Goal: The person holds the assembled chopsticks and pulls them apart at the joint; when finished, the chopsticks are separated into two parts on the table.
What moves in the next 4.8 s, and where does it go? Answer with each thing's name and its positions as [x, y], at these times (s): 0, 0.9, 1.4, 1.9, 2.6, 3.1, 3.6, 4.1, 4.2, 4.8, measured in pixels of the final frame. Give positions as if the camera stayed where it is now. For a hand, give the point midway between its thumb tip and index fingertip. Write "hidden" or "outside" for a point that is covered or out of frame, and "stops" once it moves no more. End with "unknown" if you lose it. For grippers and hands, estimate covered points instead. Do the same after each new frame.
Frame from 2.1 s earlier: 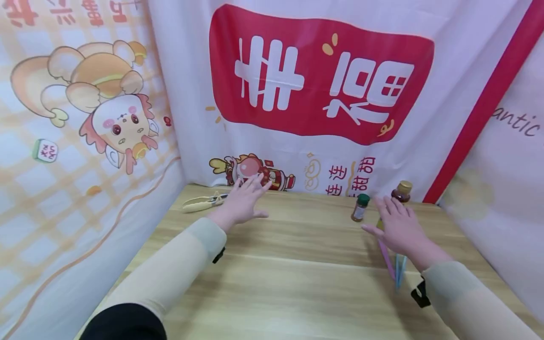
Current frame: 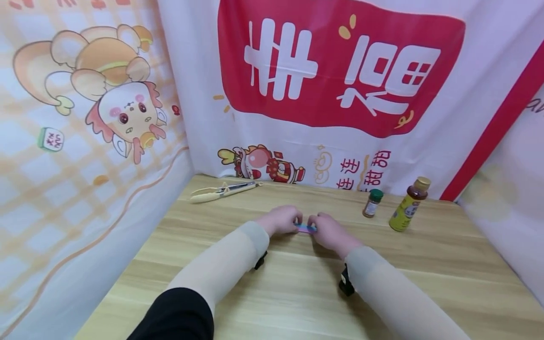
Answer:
pink chopstick half: [302, 231] [300, 235] [302, 226] [306, 227] [309, 223] [269, 202] [269, 229] [263, 243] [262, 241] [266, 245]
pink chopstick half: [309, 232] [308, 237] [312, 229] [318, 229] [320, 224] [365, 212] [328, 224] [289, 229] [279, 232] [263, 238]
blue chopstick half: [303, 228] [286, 215] stops
blue chopstick half: [303, 226] [283, 213] stops
left hand: [296, 227] [293, 234] [295, 228] [297, 229] [300, 227] [266, 208] [266, 232] [253, 244] [252, 245] [246, 245]
right hand: [306, 229] [307, 237] [308, 230] [313, 231] [316, 227] [357, 216] [321, 226] [283, 231] [277, 233] [268, 239]

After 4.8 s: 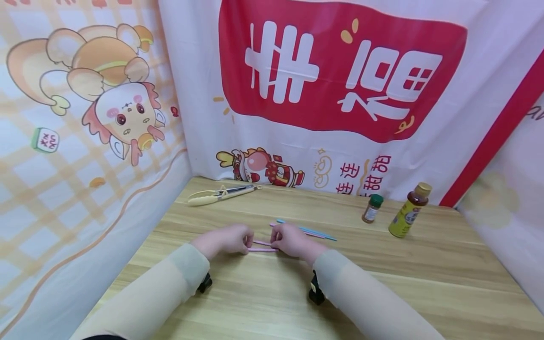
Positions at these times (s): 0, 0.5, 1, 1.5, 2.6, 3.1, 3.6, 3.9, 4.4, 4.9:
pink chopstick half: [273, 225] [273, 225] [273, 225] [297, 230] [298, 214] [299, 213] [287, 206] [253, 202] [281, 225] [306, 256]
pink chopstick half: hidden hidden hidden [304, 233] [309, 214] [309, 214] [341, 214] [358, 213] [332, 227] [312, 242]
left hand: [245, 250] [245, 250] [258, 226] [285, 228] [292, 214] [289, 217] [277, 212] [249, 206] [276, 227] [293, 254]
right hand: [267, 243] [267, 246] [284, 226] [303, 231] [307, 215] [309, 219] unknown

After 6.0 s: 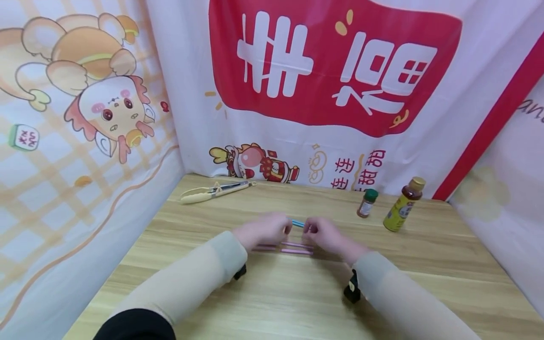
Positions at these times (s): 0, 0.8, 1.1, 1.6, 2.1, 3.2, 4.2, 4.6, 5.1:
blue chopstick half: [297, 225] [295, 226] [297, 229] [302, 222] [300, 218] [317, 237] [335, 257] stops
blue chopstick half: hidden [308, 229] [308, 233] [313, 224] [315, 222] [348, 227] [332, 247] stops
left hand: [283, 236] [285, 225] [286, 225] [291, 220] [287, 222] [302, 238] [315, 252] [315, 253] [316, 246]
right hand: [300, 234] [308, 229] [307, 231] [312, 225] [315, 225] [346, 228] [332, 246] [330, 248] [327, 241]

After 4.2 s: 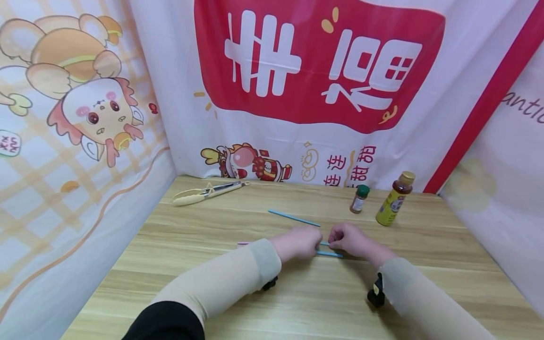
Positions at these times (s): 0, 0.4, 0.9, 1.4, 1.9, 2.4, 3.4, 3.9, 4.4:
blue chopstick half: [281, 214] [281, 214] [281, 214] [281, 214] [287, 223] [298, 202] [300, 209] [261, 197] [338, 221]
blue chopstick half: [308, 222] [308, 222] [308, 222] [308, 222] [300, 227] [309, 204] [313, 207] [360, 200] [361, 215]
left hand: [309, 249] [308, 250] [309, 243] [283, 213] [282, 222] [291, 202] [292, 209] [259, 197] [312, 219]
right hand: [326, 243] [323, 245] [321, 238] [310, 222] [301, 228] [306, 208] [312, 208] [355, 203] [363, 216]

